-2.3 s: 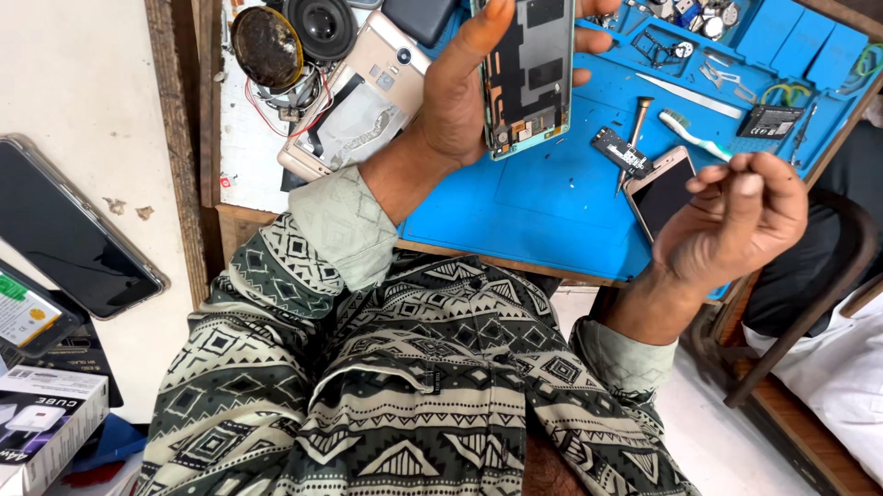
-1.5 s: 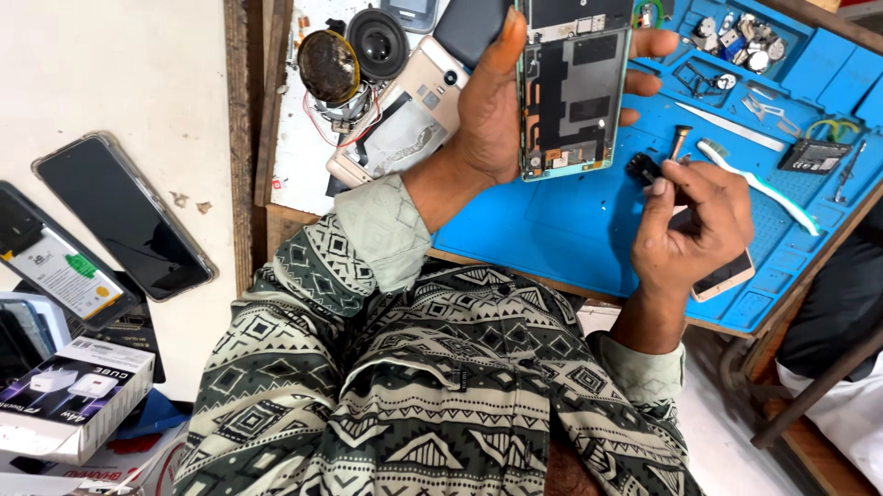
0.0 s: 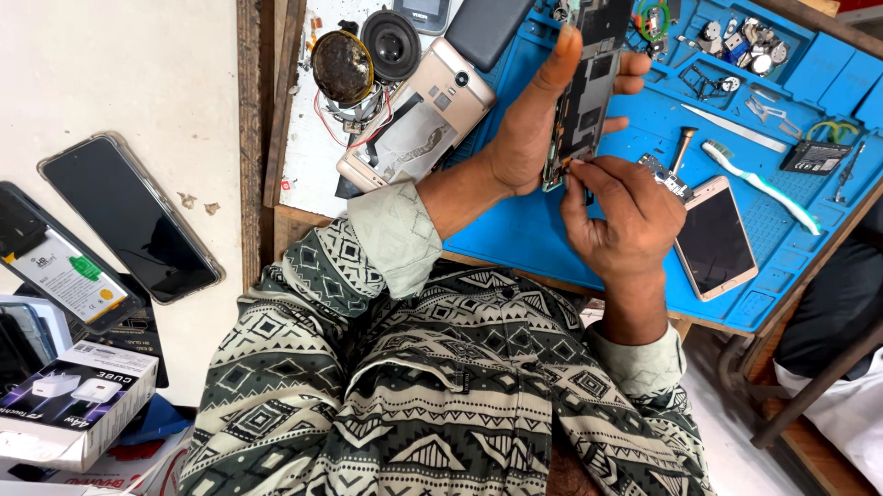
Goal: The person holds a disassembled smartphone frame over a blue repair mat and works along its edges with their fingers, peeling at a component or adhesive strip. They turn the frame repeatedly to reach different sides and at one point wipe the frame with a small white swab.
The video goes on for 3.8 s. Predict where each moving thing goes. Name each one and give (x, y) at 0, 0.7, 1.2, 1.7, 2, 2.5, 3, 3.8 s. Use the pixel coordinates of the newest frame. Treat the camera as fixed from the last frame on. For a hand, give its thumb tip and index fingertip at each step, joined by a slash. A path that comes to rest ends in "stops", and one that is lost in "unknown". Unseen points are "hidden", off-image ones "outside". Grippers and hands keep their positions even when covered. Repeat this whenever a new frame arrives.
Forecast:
small thin metal blade: hidden hidden hidden hidden (706, 195) (688, 191) (672, 189) (640, 211)
left hand: (554, 58)/(633, 69) (583, 93)/(605, 29) (517, 47)/(647, 56) (508, 34)/(648, 58) (522, 30)/(636, 41) (512, 34)/(650, 56) (503, 24)/(643, 50) (498, 26)/(640, 48)
right hand: (568, 172)/(576, 166) (584, 170)/(589, 167) (614, 177)/(630, 174) (612, 184)/(629, 180) (605, 176)/(622, 172) (629, 187)/(656, 173) (648, 186)/(700, 156) (618, 185)/(633, 182)

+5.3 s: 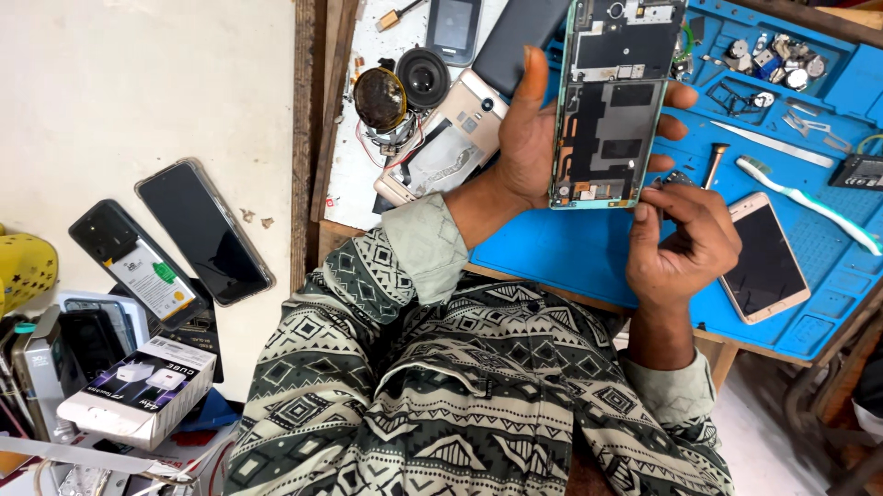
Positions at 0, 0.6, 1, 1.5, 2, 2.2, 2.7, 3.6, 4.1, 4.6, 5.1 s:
mint-green disassembled smartphone frame: (615, 99) (617, 105) (603, 106) (609, 119) (606, 120) (605, 120) (603, 123) (605, 145) (614, 155) (606, 154) (601, 153)
left hand: (523, 57)/(659, 73) (515, 62)/(661, 75) (548, 58)/(645, 82) (622, 111)/(618, 45) (618, 118)/(615, 40) (616, 115)/(613, 39) (595, 103)/(602, 55) (635, 106)/(639, 61) (646, 124)/(641, 68) (638, 123)/(638, 73) (630, 123)/(637, 75)
right hand: (642, 199)/(653, 192) (635, 201)/(646, 194) (577, 232)/(635, 197) (615, 201)/(641, 194) (619, 195)/(641, 191) (618, 194)/(639, 190) (616, 197)/(639, 193) (656, 169)/(673, 165) (645, 170)/(656, 164) (639, 161)/(651, 157) (628, 167)/(641, 159)

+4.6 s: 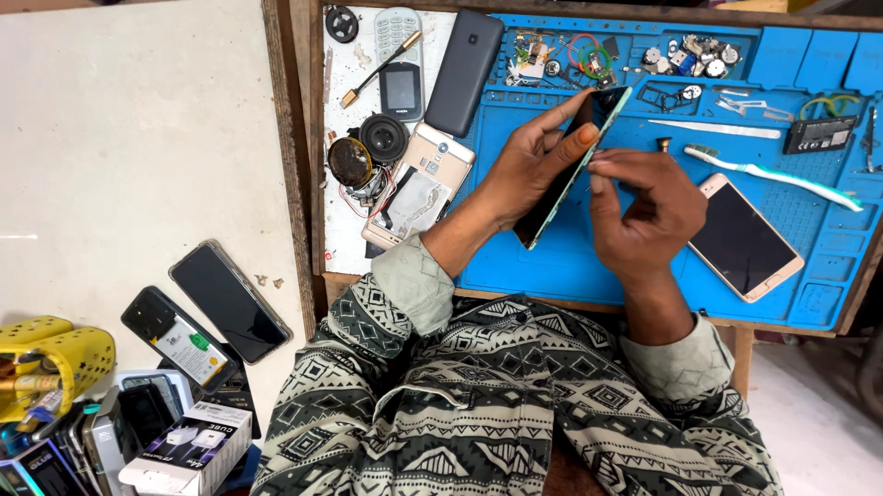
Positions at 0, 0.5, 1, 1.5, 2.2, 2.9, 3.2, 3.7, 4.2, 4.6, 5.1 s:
mint-green disassembled smartphone frame: (573, 167) (567, 167) (565, 170) (564, 171) (555, 172) (557, 176) (552, 162) (565, 160) stops
small thin metal blade: hidden hidden hidden hidden (601, 179) (633, 165) hidden hidden hidden hidden hidden
left hand: (589, 135)/(587, 91) (580, 137)/(586, 93) (576, 140)/(586, 96) (578, 146)/(582, 94) (568, 144)/(578, 94) (572, 149)/(580, 101) (563, 130)/(572, 92) (573, 129)/(581, 85) stops
right hand: (593, 168)/(602, 163) (586, 175)/(594, 166) (585, 178)/(595, 168) (581, 181)/(593, 171) (584, 176)/(589, 166) (611, 157)/(614, 147) (573, 189)/(582, 182) (571, 187)/(584, 185) (569, 188)/(582, 185) (564, 194)/(574, 194) (562, 202)/(570, 206)

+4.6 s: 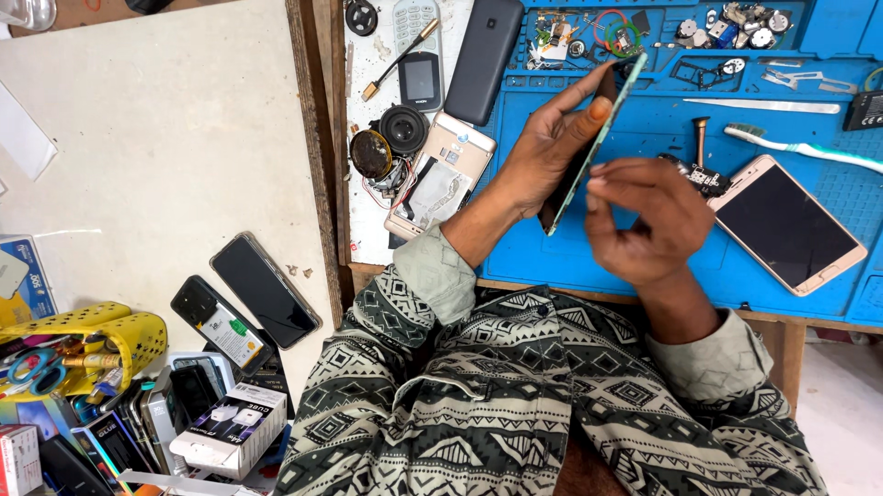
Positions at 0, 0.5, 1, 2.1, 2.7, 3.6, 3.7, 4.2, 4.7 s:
mint-green disassembled smartphone frame: (593, 143) (594, 143) (595, 144) (584, 127) (590, 126) (585, 120) (584, 117) (579, 131) (549, 149)
left hand: (600, 111)/(609, 67) (604, 108)/(610, 64) (603, 111)/(612, 63) (598, 108)/(586, 50) (608, 106)/(591, 41) (597, 93)/(587, 43) (594, 99)/(590, 42) (511, 75)/(616, 65) (541, 117)/(570, 106)
right hand: (591, 182)/(601, 181) (588, 190)/(596, 193) (591, 185)/(600, 184) (582, 196)/(588, 199) (587, 197)/(591, 196) (591, 205)/(600, 207) (612, 197)/(619, 192) (704, 170)/(704, 162) (666, 172)/(664, 166)

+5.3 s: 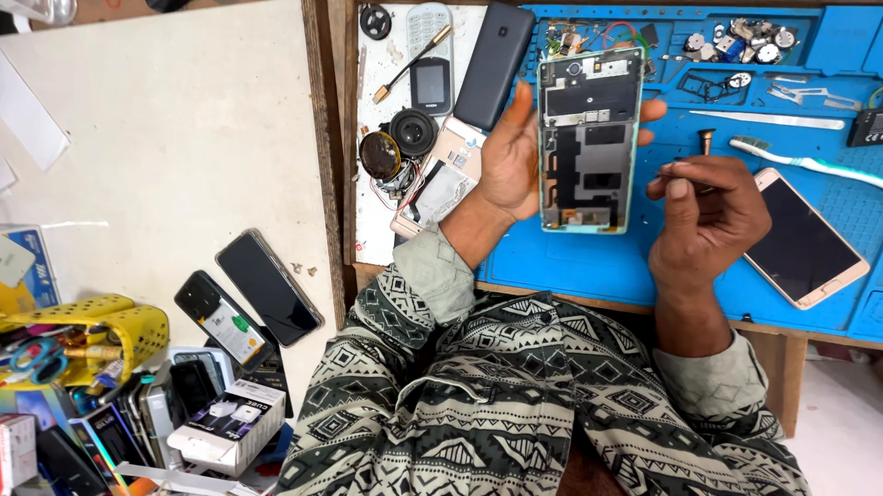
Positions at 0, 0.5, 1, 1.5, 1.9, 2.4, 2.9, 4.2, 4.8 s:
mint-green disassembled smartphone frame: (589, 141) (594, 142) (601, 148) (605, 151) (602, 150) (593, 146) (589, 146) (578, 140) (580, 140)
left hand: (524, 83)/(621, 84) (518, 79)/(630, 79) (541, 99)/(623, 64) (593, 124)/(630, 74) (588, 119)/(623, 63) (515, 92)/(610, 57) (510, 89)/(614, 62) (489, 86)/(614, 88) (488, 91)/(617, 83)
right hand: (677, 176)/(676, 173) (677, 177)/(680, 172) (674, 175)/(677, 168) (675, 167)/(675, 162) (674, 174)/(673, 172) (666, 182)/(666, 178) (666, 186)/(666, 179) (665, 179)/(679, 175) (654, 178)/(661, 167)

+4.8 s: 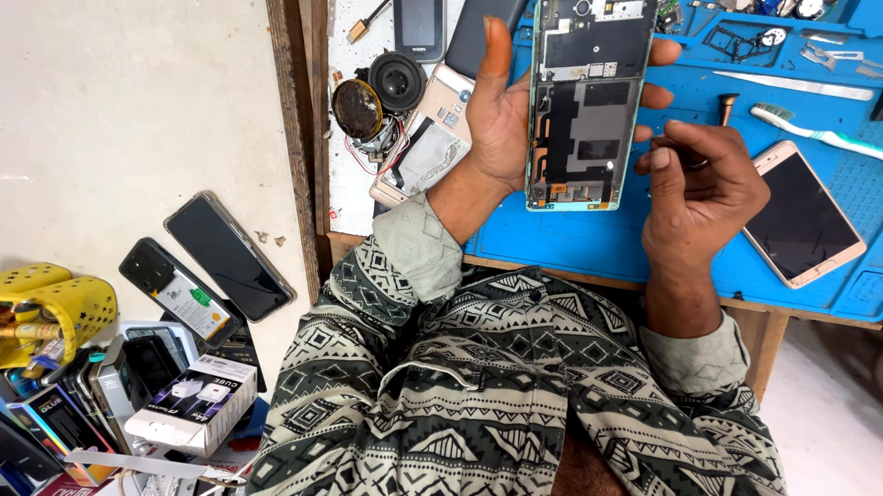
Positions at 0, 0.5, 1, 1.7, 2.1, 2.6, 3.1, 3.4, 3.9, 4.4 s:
mint-green disassembled smartphone frame: (588, 99) (595, 102) (599, 103) (601, 94) (599, 89) (595, 87) (592, 84) (586, 77) (585, 83) (576, 82)
small thin metal blade: hidden hidden hidden hidden hidden hidden hidden (715, 174) (683, 176) (677, 174)
left hand: (485, 34)/(635, 33) (495, 34)/(649, 31) (501, 36)/(651, 32) (521, 39)/(643, 31) (518, 30)/(644, 27) (507, 19)/(640, 12) (504, 17)/(637, 10) (503, 14)/(620, 3) (523, 38)/(609, 19) (523, 52)/(594, 37)
right hand: (660, 145)/(669, 133) (663, 147)/(668, 145) (667, 146)/(675, 142) (681, 149)/(692, 146) (635, 178)/(645, 182) (629, 192)/(637, 186) (626, 194)/(634, 185) (618, 194)/(624, 187) (582, 187)/(582, 182) (577, 187)/(580, 179)

